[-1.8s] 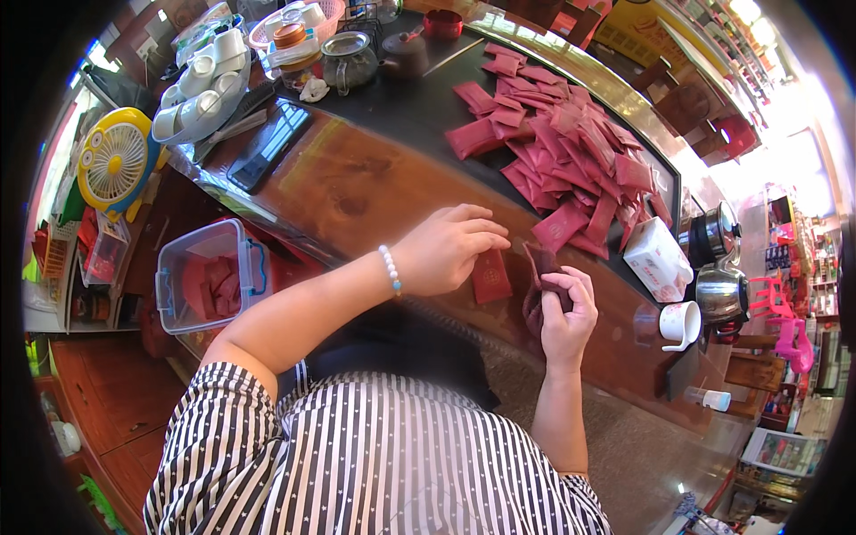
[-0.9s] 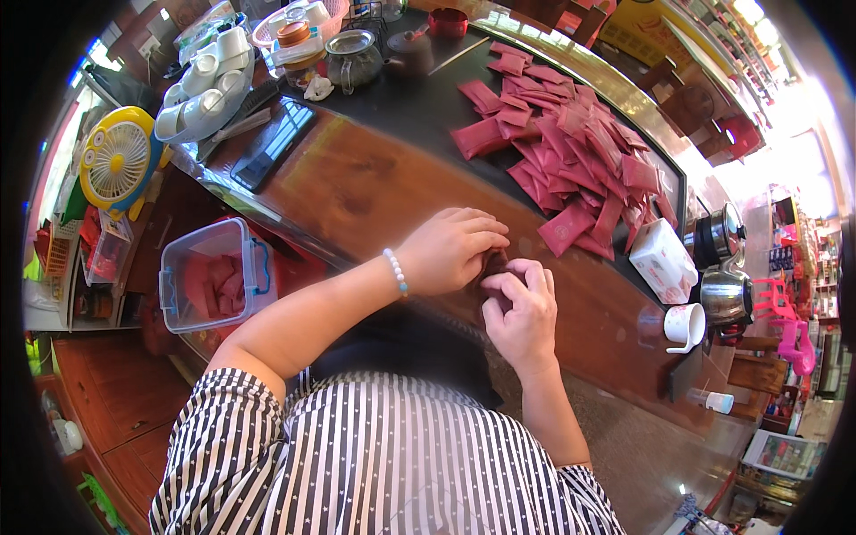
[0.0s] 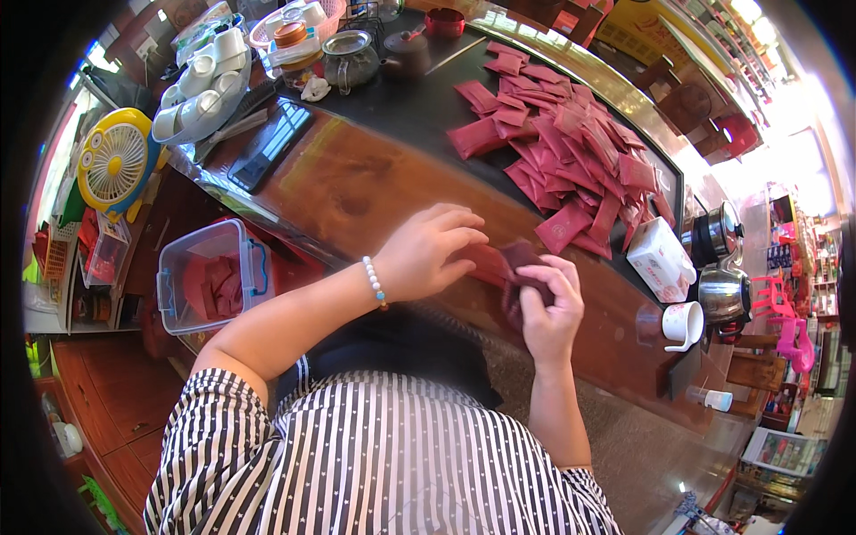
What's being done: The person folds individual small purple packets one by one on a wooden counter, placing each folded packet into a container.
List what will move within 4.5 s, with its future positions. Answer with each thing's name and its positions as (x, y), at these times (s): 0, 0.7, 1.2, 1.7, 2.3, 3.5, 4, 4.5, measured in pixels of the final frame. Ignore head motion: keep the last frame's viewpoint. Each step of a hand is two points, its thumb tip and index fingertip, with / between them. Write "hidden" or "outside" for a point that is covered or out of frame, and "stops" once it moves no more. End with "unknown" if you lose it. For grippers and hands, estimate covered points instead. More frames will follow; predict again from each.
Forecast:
dark maroon cloth: (522, 274) (502, 263) (540, 284) (537, 281) (516, 288) (518, 283) (512, 287) (532, 292)
small purple-red packet: (484, 263) (479, 262) (489, 278) (488, 269) (482, 269) (432, 250) hidden hidden
left hand: (467, 265)/(478, 245) (468, 263)/(477, 247) (470, 294)/(489, 276) (460, 273)/(479, 251) (463, 276)/(477, 248) (409, 258)/(410, 238) (208, 256)/(195, 236) (544, 246)/(527, 214)
right hand: (526, 289)/(521, 273) (505, 275)/(502, 262) (548, 293)/(546, 280) (547, 290)/(545, 275) (526, 299)/(521, 289) (527, 298)/(523, 288) (524, 303)/(519, 291) (536, 306)/(531, 292)

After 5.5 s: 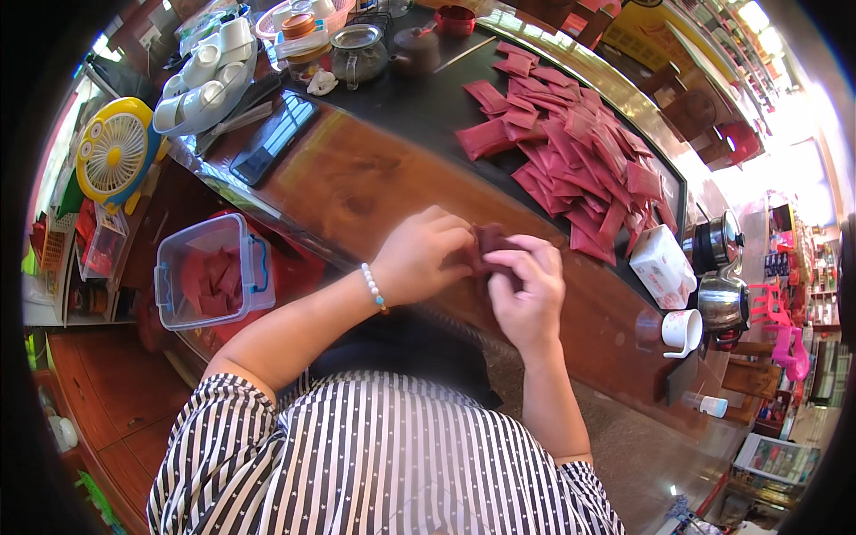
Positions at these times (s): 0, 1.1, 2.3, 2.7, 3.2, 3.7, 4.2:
dark maroon cloth: (492, 250) (542, 277) (521, 274) (525, 289) (548, 287) (504, 262) (501, 272)
small purple-red packet: (468, 251) (496, 271) (487, 273) (485, 268) (496, 268) (479, 262) (476, 265)
left hand: (462, 269)/(466, 250) (466, 298)/(480, 290) (470, 261)/(478, 254) (468, 256)/(476, 238) (463, 278)/(471, 269) (461, 272)/(466, 261) (460, 270)/(467, 261)
right hand: (500, 271)/(496, 259) (550, 292)/(547, 279) (525, 289)/(520, 278) (533, 303)/(528, 293) (559, 301)/(555, 288) (513, 278)/(508, 267) (511, 289)/(507, 283)

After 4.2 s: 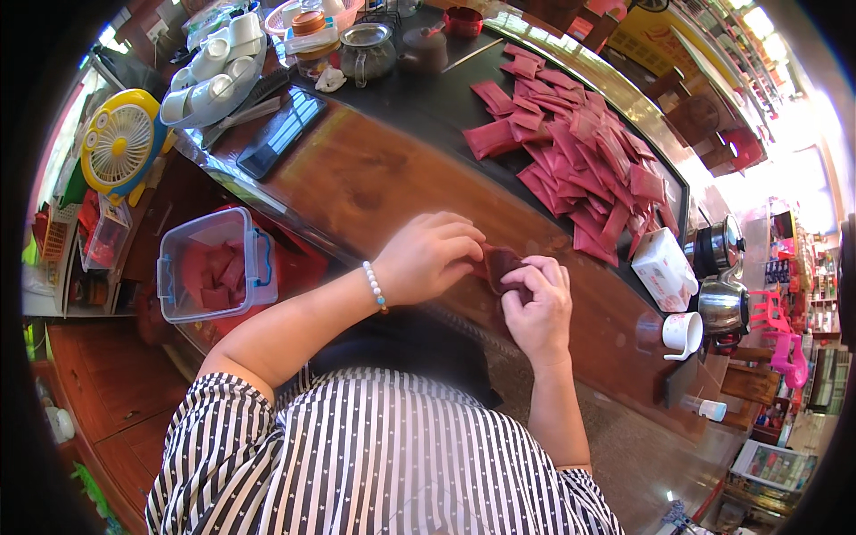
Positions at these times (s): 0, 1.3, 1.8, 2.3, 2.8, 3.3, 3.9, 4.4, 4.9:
dark maroon cloth: (504, 270) (511, 281) (495, 284) (523, 286) (523, 285) (522, 286) (522, 288) (523, 288) (491, 250)
small purple-red packet: (480, 262) (487, 267) (491, 257) (466, 247) (195, 250) hidden hidden hidden hidden
small purple-red packet: (491, 140) (491, 140) (491, 140) (491, 140) (491, 140) (491, 140) (497, 152) (502, 148) (475, 242)
left hand: (464, 268)/(471, 258) (471, 275)/(486, 254) (470, 274)/(488, 251) (434, 254)/(458, 240) (189, 256)/(190, 233) (473, 170)/(468, 128) (452, 161)/(459, 141) (484, 145)/(487, 128) (461, 245)/(466, 236)
right hand: (514, 287)/(510, 281) (521, 302)/(515, 293) (506, 304)/(500, 296) (534, 300)/(529, 289) (534, 302)/(530, 290) (534, 304)/(530, 291) (534, 305)/(530, 294) (536, 307)/(531, 294) (500, 274)/(493, 261)

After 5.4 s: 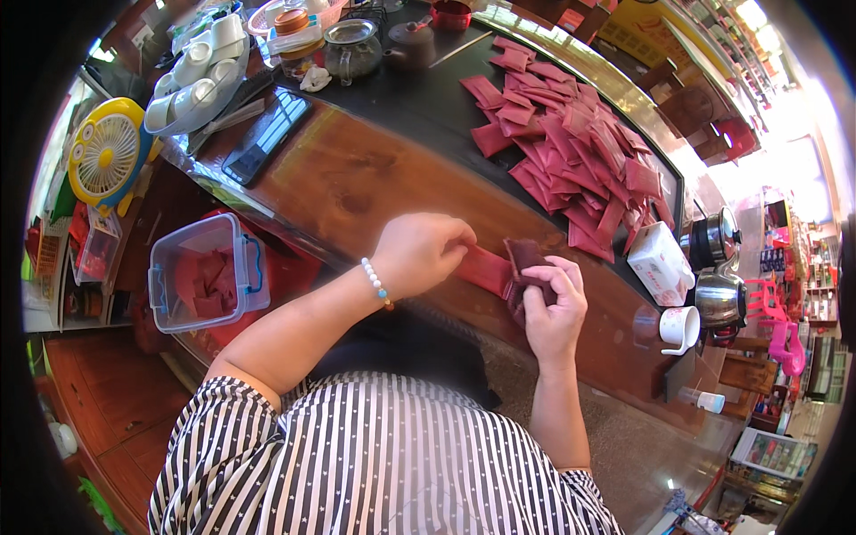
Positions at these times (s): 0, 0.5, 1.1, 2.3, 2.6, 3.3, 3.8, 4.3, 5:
dark maroon cloth: (526, 273) (530, 281) (536, 278) (513, 275) (529, 276) (511, 272) (499, 262) (532, 275) (484, 267)
small purple-red packet: (483, 269) (482, 269) (477, 280) (477, 259) (495, 265) (485, 267) (481, 264) (497, 284) (489, 278)
left hand: (458, 247)/(465, 239) (453, 254)/(449, 247) (464, 264)/(494, 262) (453, 252)/(460, 226) (464, 265)/(465, 258) (466, 273)/(471, 261) (467, 272)/(472, 260) (481, 295)/(497, 285) (463, 270)/(478, 255)
right hand: (528, 288)/(525, 275) (541, 297)/(538, 284) (547, 294)/(543, 281) (525, 292)/(520, 282) (538, 295)/(535, 283) (519, 292)/(516, 281) (508, 284)/(505, 274) (539, 292)/(538, 279) (485, 292)/(482, 281)

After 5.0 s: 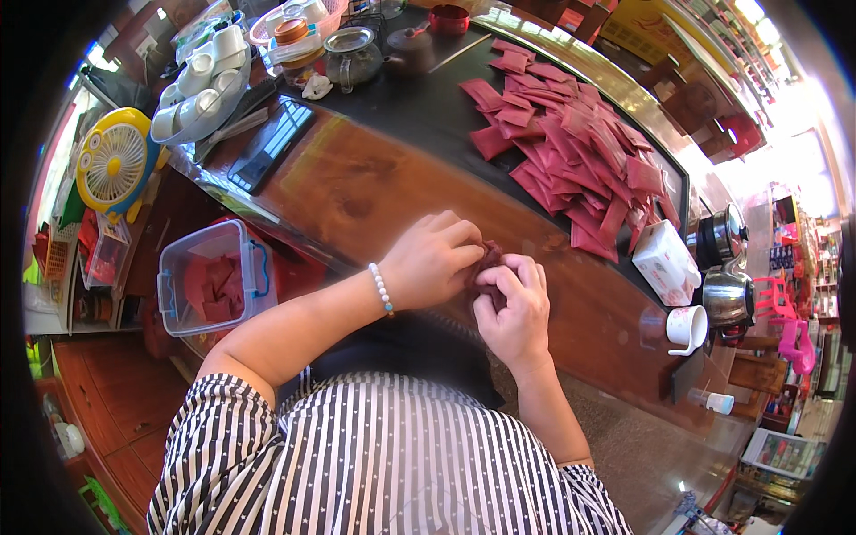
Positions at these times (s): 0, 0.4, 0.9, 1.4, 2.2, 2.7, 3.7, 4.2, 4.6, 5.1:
dark maroon cloth: (487, 269) (520, 292) (515, 309) (521, 299) (543, 292) (541, 290) (532, 275) (526, 276) (510, 267) (553, 270)
small purple-red packet: (491, 280) (487, 278) (487, 278) (494, 274) (253, 220) hidden hidden hidden hidden hidden
small purple-red packet: (490, 142) (490, 142) (490, 142) (490, 142) (490, 142) (490, 142) (482, 271) (479, 272) (473, 271) (512, 285)
left hand: (467, 273)/(481, 257) (471, 271)/(488, 256) (470, 271)/(484, 257) (469, 271)/(486, 250) (249, 238)/(249, 210) (374, 176)/(369, 153) (460, 253)/(459, 247) (462, 248)/(461, 244) (462, 247)/(465, 239) (475, 293)/(484, 296)
right hand: (489, 294)/(485, 283) (521, 312)/(518, 302) (522, 326)/(517, 316) (530, 313)/(525, 306) (549, 309)/(547, 296) (548, 311)/(544, 297) (535, 298)/(532, 282) (537, 291)/(532, 277) (518, 285)/(513, 275) (559, 285)/(558, 273)

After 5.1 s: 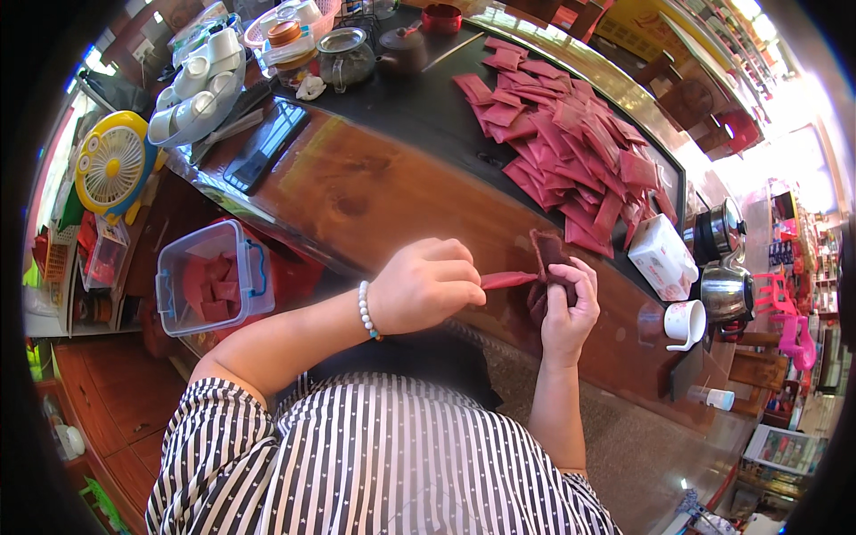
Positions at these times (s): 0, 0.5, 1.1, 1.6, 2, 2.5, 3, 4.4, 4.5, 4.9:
dark maroon cloth: (547, 266) (539, 261) (509, 252) (546, 252) (542, 254) (487, 255) (488, 265) (532, 287) (531, 279) (530, 287)
small purple-red packet: (503, 280) (481, 262) (476, 269) (497, 261) (483, 278) (462, 258) (458, 258) (484, 277) stops
left hand: (468, 289)/(477, 292) (453, 306)/(461, 305) (456, 308)/(460, 310) (477, 306)/(486, 307) (458, 260)/(482, 258) (453, 274)/(468, 253) (454, 271)/(466, 242) (458, 281)/(463, 272) stops
right hand: (554, 281)/(552, 269) (540, 279)/(536, 261) (518, 271)/(510, 253) (554, 265)/(550, 249) (554, 264)/(549, 249) (499, 275)/(493, 266) (507, 282)/(501, 272) (541, 302)/(536, 294) stops

